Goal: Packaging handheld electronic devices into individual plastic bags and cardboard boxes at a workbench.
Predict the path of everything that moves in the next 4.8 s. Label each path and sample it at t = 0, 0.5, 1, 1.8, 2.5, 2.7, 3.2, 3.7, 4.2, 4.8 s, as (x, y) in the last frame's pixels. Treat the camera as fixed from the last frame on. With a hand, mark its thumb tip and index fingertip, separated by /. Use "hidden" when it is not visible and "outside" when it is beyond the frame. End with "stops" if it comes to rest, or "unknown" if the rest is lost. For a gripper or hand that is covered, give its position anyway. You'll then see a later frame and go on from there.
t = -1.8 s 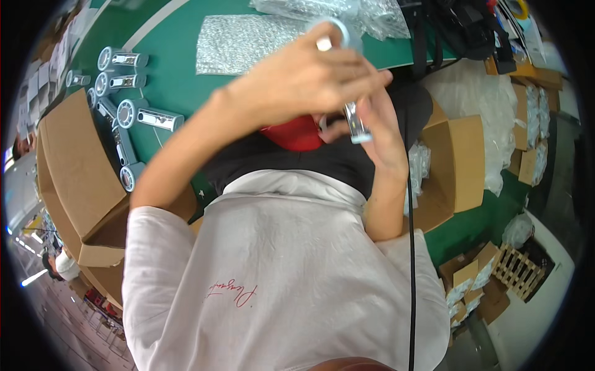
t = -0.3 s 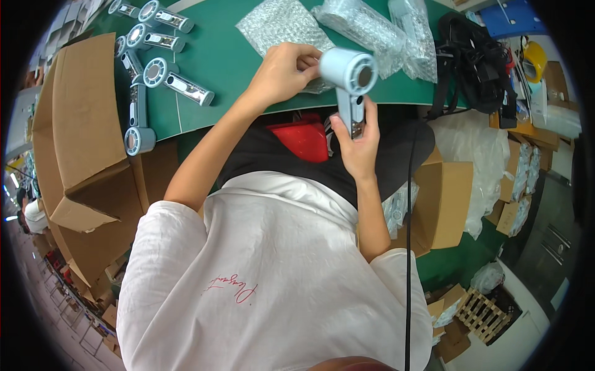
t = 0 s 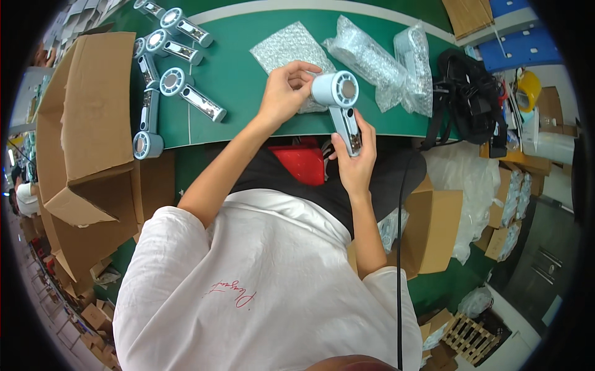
light blue handheld fan: (342, 107) (348, 130) (341, 91) (335, 63) (344, 76) (337, 73) (324, 63) (356, 80) (392, 120) (383, 266)
bubble wrap bag: (288, 54) (287, 61) (327, 43) (332, 63) (354, 79) (349, 78) (324, 61) (348, 80) (381, 121) (386, 266)
bubble-wrapped handheld fan: (366, 58) (366, 58) (366, 58) (366, 58) (366, 58) (373, 65) (367, 58) (371, 61) (389, 113) (388, 268)
bubble-wrapped handheld fan: (415, 67) (415, 67) (415, 67) (415, 67) (415, 67) (415, 67) (408, 61) (414, 65) (416, 109) (387, 272)
stack of bubble wrap bags: hidden hidden hidden hidden hidden hidden hidden (53, 137) (90, 122) (47, 122)
left hand: (314, 87)/(319, 75) (341, 96)/(356, 81) (347, 126)/(359, 122) (316, 5)/outside (382, 82)/(386, 78) (373, 99)/(384, 91) (361, 111)/(372, 101) (113, 78)/(111, 66) (95, 87)/(88, 76) (104, 54)/(104, 48)
right hand: (334, 138)/(352, 112) (344, 140)/(352, 109) (349, 123)/(367, 96) (392, 93)/(423, 85) (399, 99)/(404, 103) (402, 99)/(406, 99) (375, 107)/(390, 98) (400, 92)/(405, 100) (443, 130)/(444, 143) (396, 284)/(391, 292)

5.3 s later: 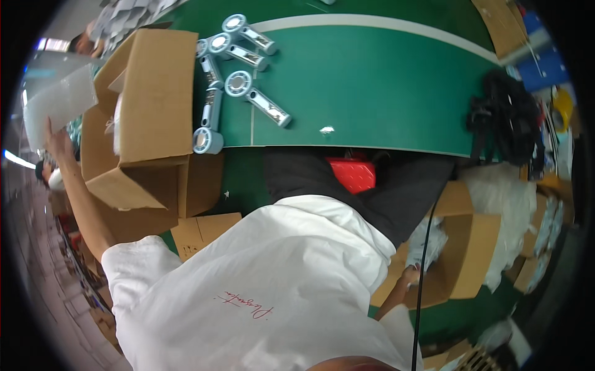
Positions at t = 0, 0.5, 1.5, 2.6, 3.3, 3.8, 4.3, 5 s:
stack of bubble wrap bags: (61, 104) (303, 48) (349, 82) (328, 73) stops
light blue handheld fan: outside outside outside outside (410, 79) (414, 86) (470, 82) (466, 102)
bubble wrap bag: hidden hidden hidden (333, 53) (333, 52) (337, 47) (438, 19) (443, 56)
left hand: (45, 115)/(42, 109) (252, 110)/(243, 1) (394, 70)/(407, 63) (376, 87)/(379, 83) (373, 74)/(374, 72) (406, 56)/(410, 42) (482, 97)/(492, 87) (494, 83)/(499, 80)
right hand: (413, 258)/(416, 254) (343, 186)/(452, 106) (428, 85)/(434, 61) outside (409, 102)/(423, 80) (427, 108)/(432, 83) (508, 101)/(489, 86) (452, 113)/(475, 90)

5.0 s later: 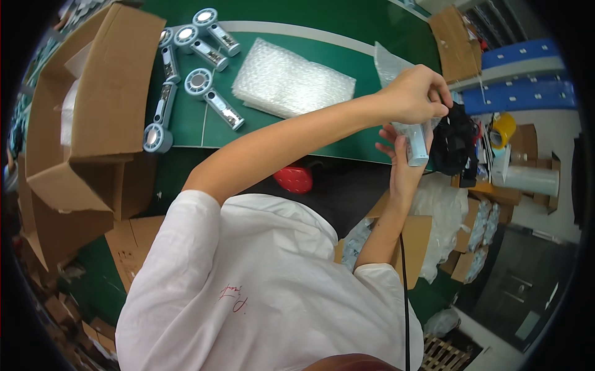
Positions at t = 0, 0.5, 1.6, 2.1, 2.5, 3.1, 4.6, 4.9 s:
light blue handheld fan: (414, 130) (419, 115) (399, 92) (407, 96) stops
bubble wrap bag: (400, 88) (407, 116) (398, 92) (407, 96) stops
light blue handheld fan: (213, 97) (213, 97) (209, 102) (356, 126) (375, 140) (368, 126) (361, 96) (422, 92)
bubble wrap bag: hidden hidden hidden hidden hidden (270, 78) (332, 46) (400, 46)
left hand: (440, 115)/(444, 113) (433, 91)/(436, 88) (184, 101)/(205, 78) (352, 107)/(368, 73) (337, 117)/(334, 104) (313, 101)/(311, 94) (365, 94)/(380, 94) (426, 81)/(436, 73)
right hand: (396, 135)/(419, 116) (449, 123)/(443, 117) (395, 114)/(403, 101) (320, 163)/(320, 125) (357, 163)/(362, 136) (356, 150)/(368, 130) (370, 124)/(380, 101) (446, 112)/(420, 89)

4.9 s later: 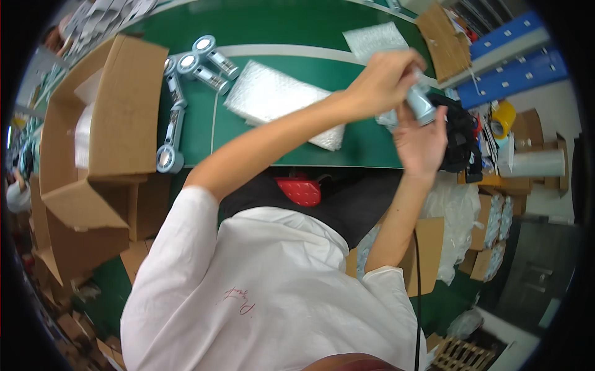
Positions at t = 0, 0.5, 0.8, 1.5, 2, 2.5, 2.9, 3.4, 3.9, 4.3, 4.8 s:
light blue handheld fan: (412, 93) (424, 77) (414, 71) (371, 101) (393, 58) (391, 90) (376, 100) stops
bubble wrap bag: (383, 51) (402, 91) (403, 80) (359, 107) (388, 57) (390, 89) (376, 100) stops
light blue handheld fan: (172, 139) (172, 139) (172, 139) (172, 139) (173, 136) (198, 135) (333, 160) (356, 145) (360, 146) (341, 122) (334, 124)
left hand: (412, 80)/(420, 72) (419, 45)/(424, 40) (379, 49)/(380, 36) (344, 79)/(347, 53) (171, 136)/(165, 122) (196, 147)/(194, 125) (332, 169)/(346, 163) (311, 130)/(301, 123) (310, 120)/(304, 116) (308, 120)/(310, 111) (301, 102)/(306, 89)
right hand: (437, 108)/(409, 90) (453, 79)/(453, 84) (443, 59)/(439, 69) (420, 77)/(411, 86) (423, 51)/(415, 54) (413, 119)/(409, 116) (361, 175)/(343, 141) (349, 170)/(370, 142) (358, 171)/(361, 145) (351, 141)/(341, 121) (346, 135)/(339, 122)

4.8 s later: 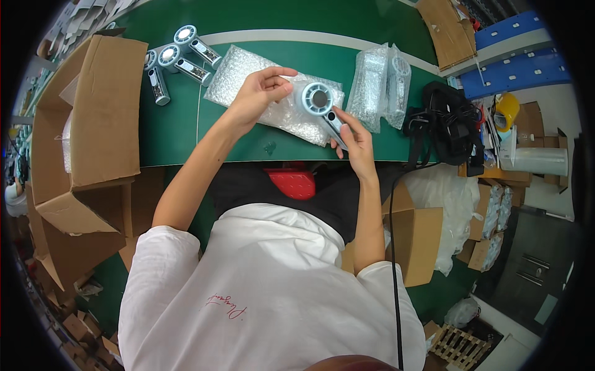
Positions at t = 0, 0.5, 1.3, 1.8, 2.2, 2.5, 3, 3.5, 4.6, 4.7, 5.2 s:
light blue handheld fan: (327, 113) (328, 109) (422, 50) (424, 55) (439, 53) (411, 55) (387, 46) (364, 19) (374, 46) stops
bubble wrap bag: (260, 85) (276, 79) (384, 58) (402, 77) (426, 73) (405, 64) (386, 49) (361, 22) (377, 49) stops
light blue handheld fan: hidden hidden hidden (137, 20) (137, 20) (137, 20) (137, 20) (137, 20) (352, 60) (390, 99) (384, 131)
left hand: (291, 91)/(296, 76) (325, 95)/(339, 82) (416, 24)/(415, 14) (428, 30)/(427, 24) (429, 29)/(428, 20) (411, 19)/(404, 10) (410, 11)/(404, 12) outside (315, 110)/(330, 100) (342, 131)/(355, 117) (310, 114)/(308, 102)
right hand: (341, 125)/(333, 111) (340, 117)/(339, 102) (436, 73)/(424, 64) (457, 46)/(453, 58) (472, 42)/(463, 44) (448, 26)/(442, 27) (435, 10)/(422, 10) (403, 21)/(398, 17) (327, 108)/(359, 80) (357, 109)/(374, 89) (380, 153)/(396, 126)

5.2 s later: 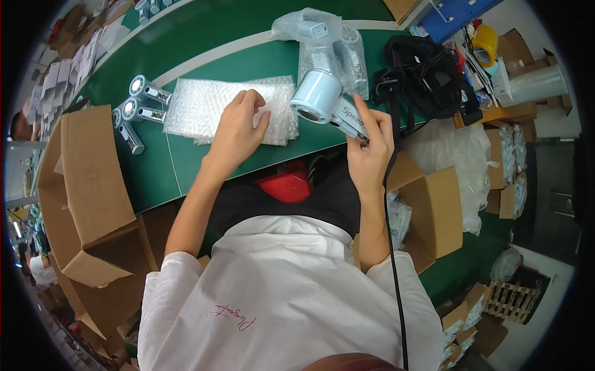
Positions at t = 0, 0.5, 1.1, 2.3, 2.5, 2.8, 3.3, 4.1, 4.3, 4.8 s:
light blue handheld fan: (333, 109) (295, 103) (261, 120) (266, 15) (265, 10) (277, 41) (259, 63) stops
bubble wrap bag: (223, 107) (209, 110) (191, 109) (256, 37) (263, 21) (275, 41) (257, 62) stops
light blue handheld fan: (150, 91) (150, 91) (150, 91) (150, 91) (150, 91) (150, 91) (136, 66) (309, 111) (303, 110) (293, 112)
left hand: (268, 116)/(261, 105) (258, 122)/(259, 111) (237, 99)/(234, 84) outside outside (157, 77)/(167, 51) (128, 72)/(132, 48) (270, 140)/(264, 129) (264, 127)/(260, 120) (258, 122)/(255, 119)
right hand: (353, 131)/(356, 97) (303, 138)/(313, 108) (293, 140)/(292, 115) (306, 3)/(310, 10) outside (330, 35)/(325, 37) (342, 88)/(347, 68) (340, 130)/(299, 129) (337, 128)/(299, 126) (318, 129)/(301, 116)

